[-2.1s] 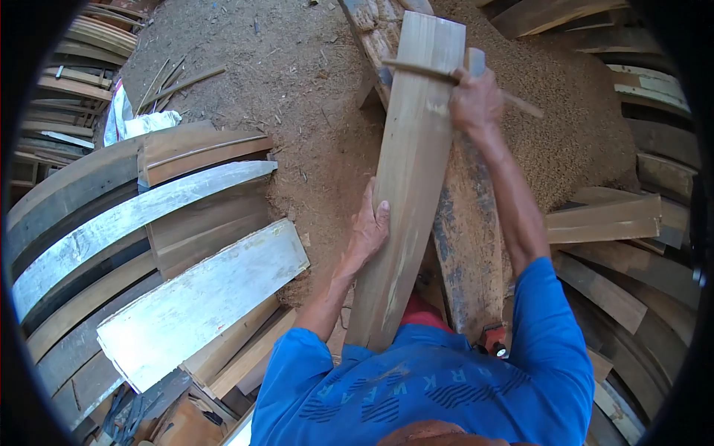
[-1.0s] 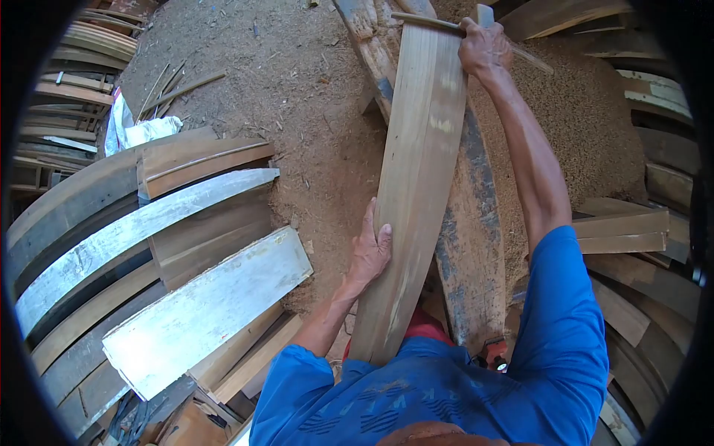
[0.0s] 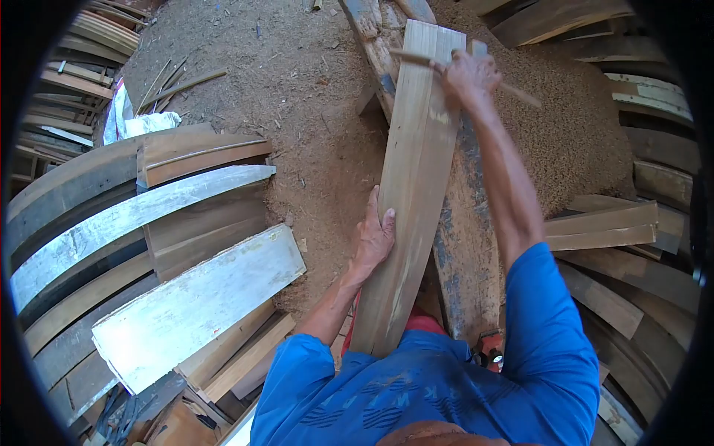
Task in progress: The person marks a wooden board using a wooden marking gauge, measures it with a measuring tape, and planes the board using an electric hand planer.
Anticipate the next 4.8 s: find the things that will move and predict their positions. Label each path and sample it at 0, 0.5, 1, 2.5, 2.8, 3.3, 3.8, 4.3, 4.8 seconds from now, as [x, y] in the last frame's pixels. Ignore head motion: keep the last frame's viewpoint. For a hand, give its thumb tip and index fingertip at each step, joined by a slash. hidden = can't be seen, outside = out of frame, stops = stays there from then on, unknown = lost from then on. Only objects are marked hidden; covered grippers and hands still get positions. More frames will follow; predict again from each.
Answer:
long wooden board: [415, 184] [418, 171] [417, 170] [406, 218] [418, 301] outside outside [471, 339] [463, 284]
wooden marking gauge: [474, 72] [475, 41] [474, 34] [528, 239] [531, 278] [533, 302] [536, 306] [528, 346] [517, 329]
left hand: [391, 212]/[371, 188] [391, 212]/[371, 186] [392, 211]/[372, 184] [363, 343]/[369, 321] [373, 382]/[385, 360] outside outside [445, 387]/[450, 363] [439, 347]/[438, 331]
right hand: [433, 65]/[454, 65] [434, 34]/[462, 34] [437, 22]/[465, 22] [528, 250]/[526, 261] [535, 303]/[529, 311] [534, 328]/[527, 335] [534, 328]/[530, 333] [530, 358]/[526, 360] [521, 342]/[520, 345]

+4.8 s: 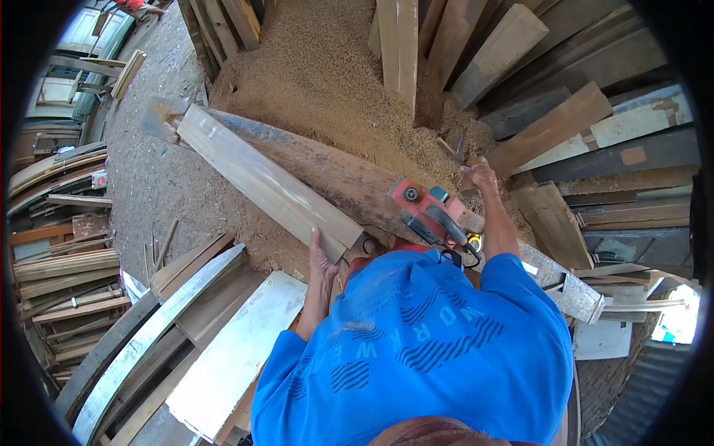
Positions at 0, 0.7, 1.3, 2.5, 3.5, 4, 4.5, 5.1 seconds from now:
long wooden board: [266, 178] [266, 179] [250, 184] [240, 188] [255, 163] [258, 154] [265, 170] [259, 173]
wooden marking gauge: [466, 165] [411, 160] stops
yellow and black tape measure: [474, 243] [474, 243] [478, 234] [411, 173] [410, 167] [381, 136] [393, 141] [369, 168]
left hand: [314, 228]/[324, 223] [316, 235]/[331, 220] [282, 244]/[297, 224] [297, 243]/[303, 228] [240, 261]/[224, 242] [242, 191]/[249, 192] [223, 188]/[225, 187] [248, 174]/[245, 181]
right hand: [461, 167]/[473, 171] [478, 248]/[485, 239] [468, 243]/[469, 238] [423, 150]/[401, 156] [403, 161]/[398, 151] [379, 144]/[382, 128] [390, 147]/[393, 122] [367, 176]/[367, 158]

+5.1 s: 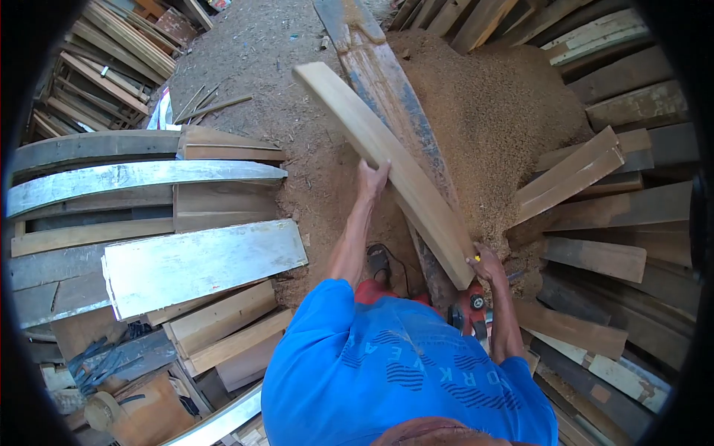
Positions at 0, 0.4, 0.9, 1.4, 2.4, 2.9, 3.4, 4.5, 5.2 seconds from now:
long wooden board: [396, 167] [414, 161] [419, 185] [422, 190] [405, 202] [400, 213] [399, 217] [402, 221] [405, 219]
yellow and black tape measure: [476, 259] [451, 264] [441, 290] [427, 306] [487, 286] [422, 274] [422, 277] [455, 283] [470, 283]
left hand: [390, 161]/[375, 157] [428, 213]/[426, 186] [419, 295]/[421, 291] [425, 305]/[426, 298] [378, 277]/[386, 268] [370, 284]/[379, 275] stops
right hand: [467, 260]/[477, 245] [440, 271]/[446, 260] [435, 296]/[444, 281] [423, 316]/[435, 290] [492, 273]/[489, 264] [416, 282]/[421, 263] [416, 286]/[419, 268] [449, 292]/[450, 272] [464, 292]/[465, 271]

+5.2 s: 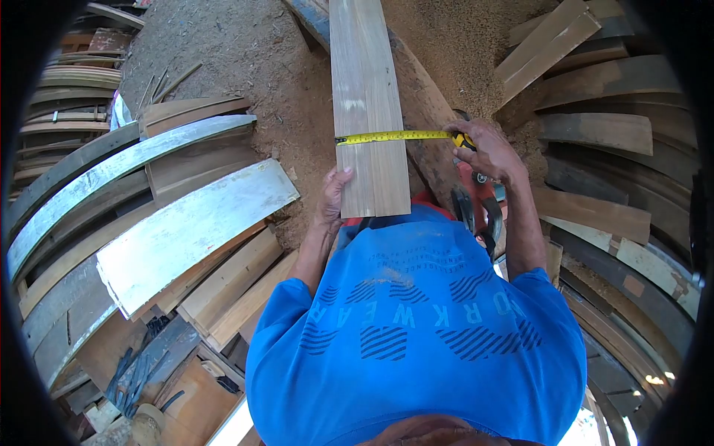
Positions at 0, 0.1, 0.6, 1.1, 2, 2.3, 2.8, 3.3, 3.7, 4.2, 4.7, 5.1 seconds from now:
long wooden board: [366, 89] [366, 88] [363, 89] [365, 88] [358, 85] [356, 79] [359, 72] [345, 58] [344, 75] [318, 16] [292, 9] [287, 19]
yellow and black tape measure: [462, 139] [461, 140] [451, 111] [453, 109] [511, 257] [498, 263] stops
left hand: [350, 170]/[362, 161] [350, 171]/[361, 161] [347, 171]/[359, 160] [349, 170]/[360, 161] [344, 168]/[350, 168] [346, 164]/[340, 166] [356, 160]/[368, 161] [372, 162]/[402, 160] [351, 154]/[390, 143] [263, 67]/[326, 8] [242, 43]/outside [240, 49]/outside
right hand: [459, 152]/[453, 130] [458, 151]/[452, 129] [449, 124]/[446, 105] [449, 123]/[445, 102] [497, 251]/[504, 248] [495, 249]/[503, 244] [432, 187]/[443, 168] [387, 194]/[403, 170] [391, 175]/[392, 156] [489, 201]/[499, 192] [483, 202]/[492, 193] [483, 202]/[492, 193]

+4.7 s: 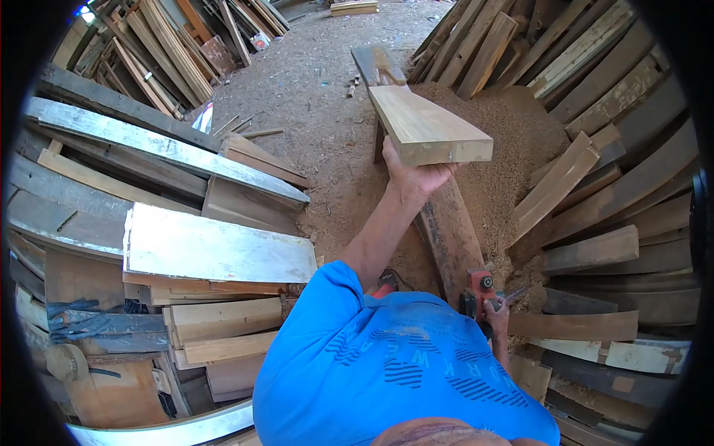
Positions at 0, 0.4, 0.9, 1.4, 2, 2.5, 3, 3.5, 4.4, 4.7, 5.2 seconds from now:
long wooden board: [422, 119] [415, 123] [409, 131] [415, 137] [391, 183] [386, 183] [388, 199] [389, 196] [373, 196] [372, 225] [373, 228]
yellow and black tape measure: [492, 349] [492, 349] [492, 349] [493, 353] [491, 257] [366, 237] [425, 234] [452, 233] [427, 185] [431, 152] [429, 140]
left hand: [394, 123]/[435, 109] [389, 126]/[421, 115] [384, 128]/[431, 131] [386, 139]/[425, 135] [363, 240]/[367, 235] [368, 256]/[374, 253] [357, 255]/[356, 255] [360, 254]/[360, 255] [352, 256]/[344, 247] [335, 300]/[327, 296] [336, 304]/[331, 305]
right hand: [486, 301]/[495, 297] [485, 303]/[494, 299] [483, 360]/[491, 352] [487, 357]/[498, 347] [493, 255]/[490, 245] [364, 262]/[363, 221] [442, 268]/[432, 249] [454, 270]/[446, 252] [431, 210]/[430, 196] [436, 168]/[436, 157] [431, 152]/[430, 143]

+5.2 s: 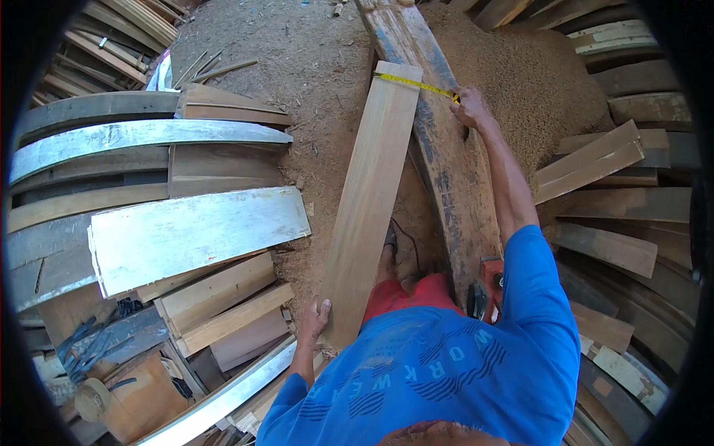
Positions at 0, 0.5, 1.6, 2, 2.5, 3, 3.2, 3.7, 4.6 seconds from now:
long wooden board: [369, 198] [369, 197] [370, 189] [387, 159] [482, 209] [567, 221] [567, 237] [440, 163] [441, 101]
yellow and black tape measure: [457, 98] [459, 96] [481, 109] [547, 283] hidden hidden hidden hidden [501, 374]
left hand: [329, 301]/[324, 295] [328, 301]/[324, 296] [328, 288]/[326, 288] [355, 248]/[352, 250] [434, 284]/[451, 253] [466, 236]/[554, 243] [477, 249]/[557, 248] [416, 287]/[411, 258] [473, 194]/[452, 162]
right hand: [452, 107]/[451, 92] [454, 103]/[450, 90] [467, 116]/[468, 97] [536, 276]/[551, 263] [487, 348]/[493, 343] [508, 321]/[510, 308] [492, 313]/[498, 302] [490, 317]/[493, 312] [506, 308]/[505, 301]

